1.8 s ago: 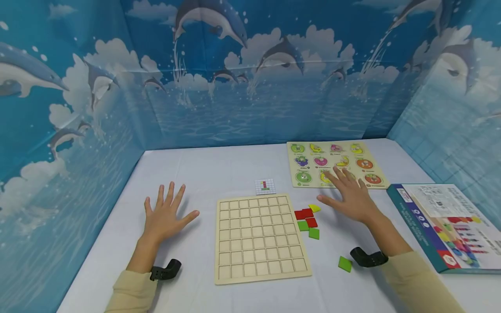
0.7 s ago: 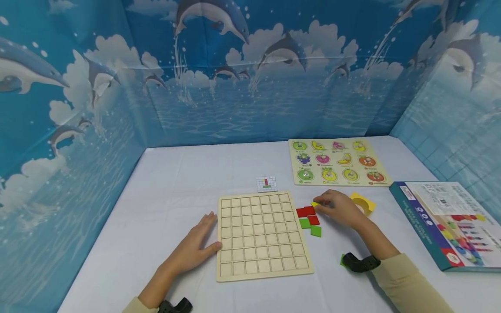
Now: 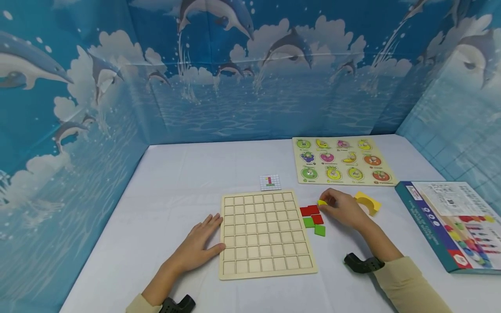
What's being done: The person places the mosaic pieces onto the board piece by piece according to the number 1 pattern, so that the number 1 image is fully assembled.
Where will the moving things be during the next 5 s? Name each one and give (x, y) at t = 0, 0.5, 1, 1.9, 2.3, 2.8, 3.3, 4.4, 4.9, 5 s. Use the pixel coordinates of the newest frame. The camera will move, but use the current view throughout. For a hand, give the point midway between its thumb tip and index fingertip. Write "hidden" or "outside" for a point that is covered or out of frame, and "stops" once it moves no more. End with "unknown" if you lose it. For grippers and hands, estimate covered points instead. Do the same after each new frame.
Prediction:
yellow triangular mosaic piece: (322, 203) (319, 201) (306, 197) (278, 197) (264, 200) (253, 201) (250, 208) stops
right hand: (327, 204) (326, 202) (314, 198) (286, 197) (271, 200) (259, 202) (256, 209) (254, 209) (266, 203) (270, 201)

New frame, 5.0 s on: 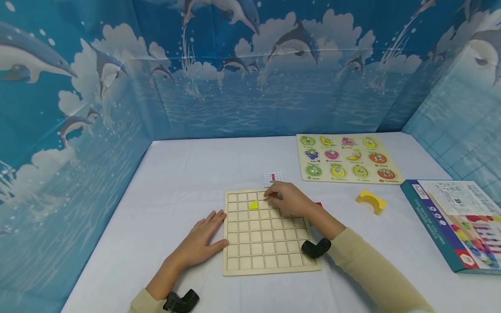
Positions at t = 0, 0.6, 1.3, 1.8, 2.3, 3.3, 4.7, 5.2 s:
red square mosaic piece: (319, 204) (319, 204) (319, 204) (319, 204) (318, 207) (318, 206) (279, 202) (269, 201)
right hand: (274, 199) (297, 195) (319, 197) (323, 202) (324, 206) (324, 201) (285, 197) (276, 197)

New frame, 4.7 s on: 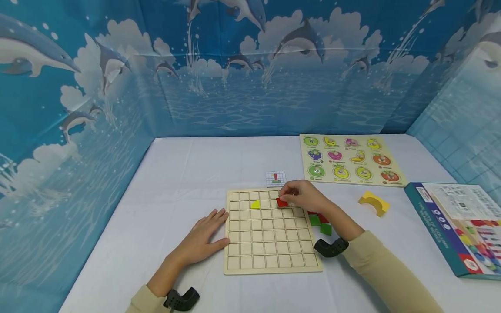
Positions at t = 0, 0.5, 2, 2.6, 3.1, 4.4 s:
red square mosaic piece: (282, 203) (272, 201) (265, 204) stops
right hand: (287, 198) (278, 197) (272, 202) (279, 201) (293, 199) (317, 207)

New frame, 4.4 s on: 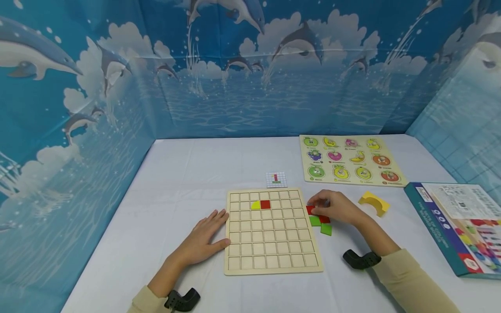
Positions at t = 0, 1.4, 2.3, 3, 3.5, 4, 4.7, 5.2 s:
red square mosaic piece: (311, 210) (310, 209) (290, 208) (275, 210) (267, 214) stops
right hand: (317, 208) (316, 204) (295, 202) (280, 207) (273, 210) (273, 211) (274, 211) (285, 211)

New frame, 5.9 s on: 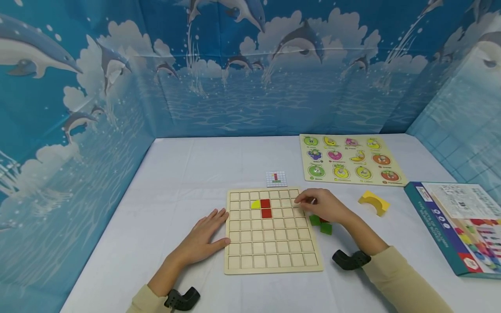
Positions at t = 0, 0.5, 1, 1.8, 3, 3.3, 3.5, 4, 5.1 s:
red square mosaic piece: (323, 220) (323, 220) (323, 220) (324, 218) (320, 212) (314, 210) (312, 209) (301, 213) (277, 216)
right hand: (305, 205) (322, 205) (330, 209) (333, 216) (329, 207) (324, 206) (322, 205) (310, 208) (287, 214)

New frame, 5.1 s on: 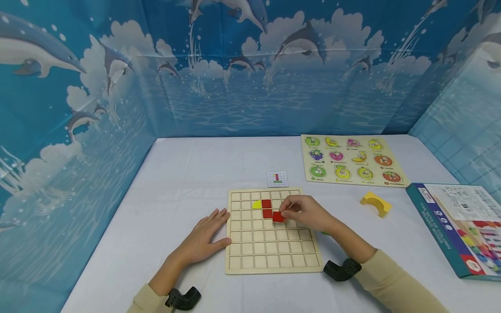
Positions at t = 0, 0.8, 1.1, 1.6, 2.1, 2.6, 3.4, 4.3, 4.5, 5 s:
red square mosaic piece: (278, 217) (269, 224) stops
right hand: (288, 214) (278, 220) (278, 221) (279, 223) (288, 222) (303, 220) (321, 217) (326, 219) stops

